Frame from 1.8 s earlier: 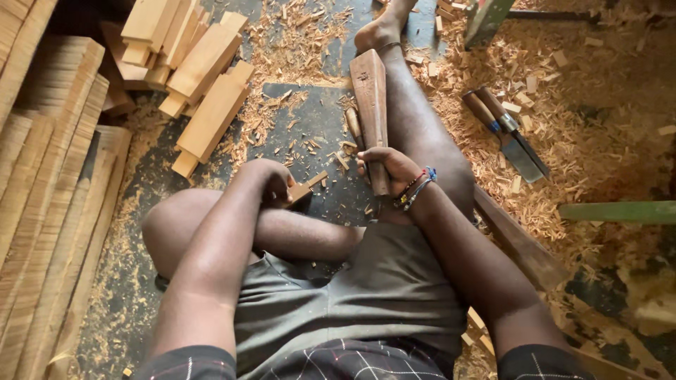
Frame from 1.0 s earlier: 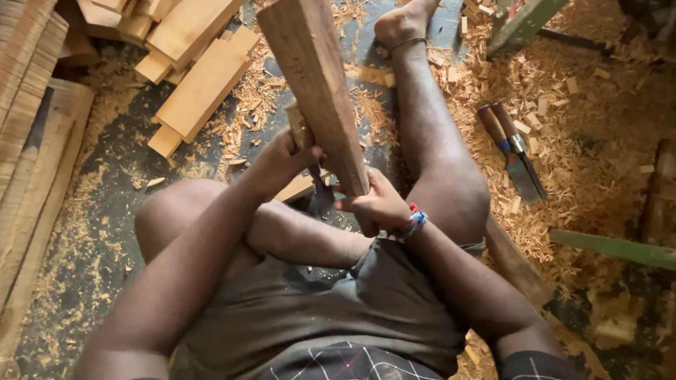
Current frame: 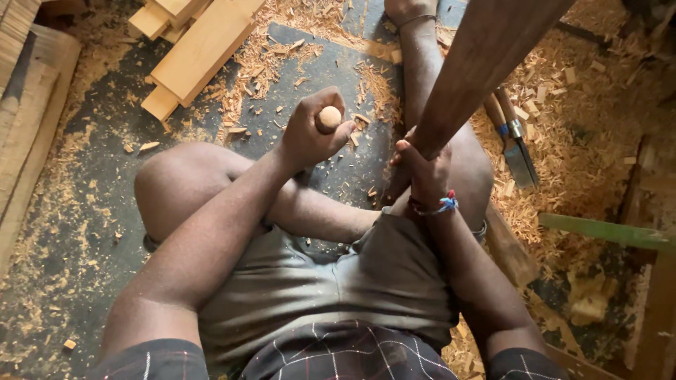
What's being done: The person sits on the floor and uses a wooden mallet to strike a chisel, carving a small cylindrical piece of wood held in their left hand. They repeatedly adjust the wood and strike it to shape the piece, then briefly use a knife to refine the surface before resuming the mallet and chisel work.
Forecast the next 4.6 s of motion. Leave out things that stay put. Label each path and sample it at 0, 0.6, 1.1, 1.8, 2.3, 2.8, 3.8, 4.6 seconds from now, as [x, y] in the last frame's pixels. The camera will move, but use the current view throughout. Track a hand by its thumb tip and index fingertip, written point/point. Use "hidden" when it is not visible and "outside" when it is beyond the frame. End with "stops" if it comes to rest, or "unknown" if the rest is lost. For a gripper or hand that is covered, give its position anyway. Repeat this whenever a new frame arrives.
dark wooden club mallet: [470, 69] [621, 118] [592, 81] [538, 67] [533, 76] [529, 86] [441, 103] [436, 83]
wooden-handled chisel: [327, 120] [328, 130] [325, 125] [323, 119] [328, 121] [322, 119] [341, 94] [379, 85]
left hand: [351, 124]/[336, 120] [346, 130]/[335, 130] [342, 127]/[332, 125] [343, 124]/[332, 123] [352, 125]/[340, 125] [346, 121]/[336, 122] [368, 101]/[355, 92] [387, 97]/[387, 87]
right hand: [400, 143]/[407, 136] [604, 65]/[590, 64] [455, 108]/[471, 102] [460, 86]/[483, 81] [433, 92]/[450, 95] [478, 87]/[504, 89] [420, 119]/[418, 127] [412, 109]/[430, 95]

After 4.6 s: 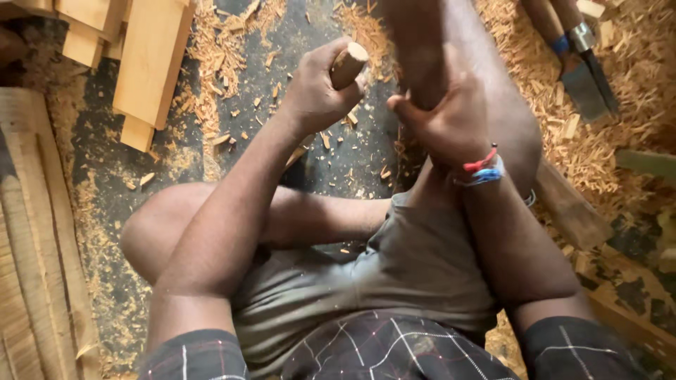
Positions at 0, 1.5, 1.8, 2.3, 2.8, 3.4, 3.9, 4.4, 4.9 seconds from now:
dark wooden club mallet: [418, 44] [370, 88] [389, 79] [358, 57] [342, 69] stops
wooden-handled chisel: [345, 70] [346, 105] [363, 94] [346, 93] [342, 102] stops
light wooden board with tenons: [296, 156] [296, 156] [313, 183] [304, 164] [266, 143] [214, 169] [264, 134] [47, 129] [47, 129]
left hand: [360, 81]/[358, 64] [341, 78]/[319, 83] [312, 171]/[294, 156] [303, 116]/[292, 87] [172, 70]/[167, 56] [160, 107]/[179, 80] [239, 104]/[246, 103] [133, 74]/[150, 80] [305, 116]/[293, 95]
right hand: [392, 96]/[413, 68] [363, 129]/[360, 126] [376, 118]/[386, 105] [350, 117]/[375, 70] [358, 151]/[334, 141] [308, 196]/[289, 142] [375, 82]/[379, 45] [352, 102]/[351, 79] [432, 118]/[438, 90]

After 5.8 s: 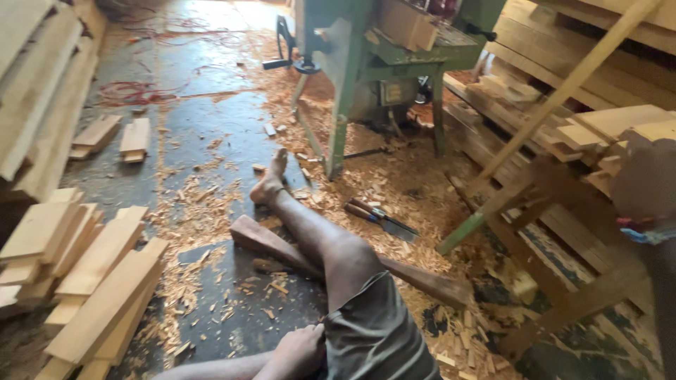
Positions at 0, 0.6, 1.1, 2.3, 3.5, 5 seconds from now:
wooden-handled chisel: [272, 266] [272, 266] [272, 266] [272, 266] [268, 282] [212, 292]
light wooden board with tenons: hidden [394, 195] [218, 279] [248, 335] [252, 343] [231, 359]
left hand: [321, 343]/[318, 335] [297, 310]/[263, 271] [215, 292]/[204, 276] [242, 361]/[221, 351] [274, 359]/[235, 334] [239, 284]/[235, 287]
right hand: [592, 163]/[614, 163] [381, 225]/[387, 215] [265, 237]/[265, 232] [293, 261]/[295, 260] [290, 288]/[290, 282] [287, 279]/[289, 262]

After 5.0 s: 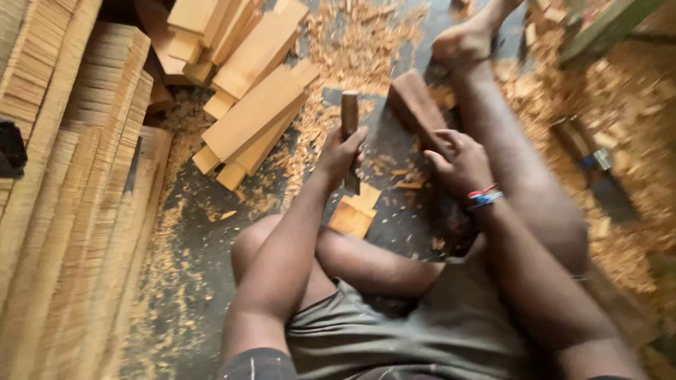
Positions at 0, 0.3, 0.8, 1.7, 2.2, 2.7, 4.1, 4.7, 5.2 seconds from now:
dark wooden club mallet: [425, 118] [415, 122] [455, 111] [421, 84] [446, 69] [540, 70] [545, 72] [505, 75] [397, 102]
wooden-handled chisel: [350, 139] [352, 143] [356, 144] [352, 145] [351, 144] [336, 131] [375, 162] [365, 158] [362, 168]
left hand: [368, 131]/[361, 131] [370, 142]/[361, 140] [372, 149]/[365, 142] [375, 150]/[358, 132] [373, 149]/[360, 143] [358, 129]/[345, 128] [397, 163]/[386, 151] [386, 162]/[377, 150] [377, 171]/[368, 163]
right hand: [425, 152]/[435, 132] [425, 179]/[451, 143] [460, 136]/[451, 132] [437, 119]/[442, 103] [436, 93]/[440, 94] [493, 87]/[552, 65] [487, 92]/[495, 83] [471, 96]/[501, 69] [431, 153]/[439, 124]

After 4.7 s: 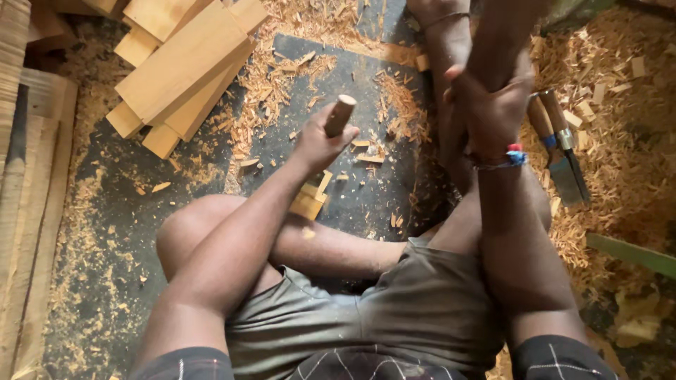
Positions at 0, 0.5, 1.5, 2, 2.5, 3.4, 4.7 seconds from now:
dark wooden club mallet: [496, 51] [377, 64] [458, 62] [438, 93] [436, 112] [607, 116] [513, 84]
wooden-handled chisel: [335, 125] [331, 134] [325, 114] [325, 154] [306, 155] [310, 153] [324, 143]
left hand: [357, 131]/[349, 116] [346, 140]/[338, 130] [349, 124]/[336, 107] [351, 149]/[337, 151] [334, 145]/[323, 155] [332, 153]/[321, 156] [340, 137]/[329, 146]
right hand: [456, 69]/[492, 42] [405, 127]/[418, 96] [433, 92]/[458, 65] [423, 148]/[436, 117] [418, 168]/[427, 155] [488, 128]/[512, 110] [441, 144]/[460, 137]

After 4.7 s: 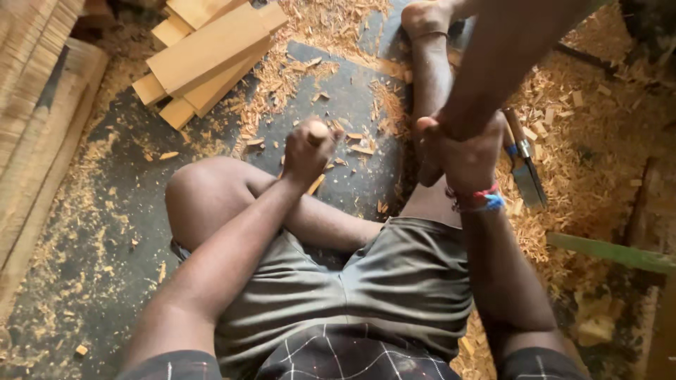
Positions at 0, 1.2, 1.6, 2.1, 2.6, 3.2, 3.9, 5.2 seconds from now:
dark wooden club mallet: [491, 65] [560, 96] [354, 100] [560, 89] [388, 81] [462, 64] [424, 68] [507, 61]
wooden-handled chisel: [316, 134] [303, 139] [304, 141] [291, 138] [261, 132] [318, 121] [320, 98] [287, 141]
left hand: [331, 128]/[320, 138] [327, 142]/[311, 145] [324, 142]/[310, 145] [312, 133]/[299, 141] [282, 120]/[277, 125] [344, 120]/[331, 114] [344, 102]/[331, 103] [307, 145]/[299, 144]
right hand: [428, 124]/[445, 117] [545, 104]/[537, 84] [383, 131]/[395, 122] [519, 92]/[511, 81] [378, 139]/[389, 133] [428, 101]/[436, 98] [402, 108]/[409, 91] [460, 69]/[453, 73]

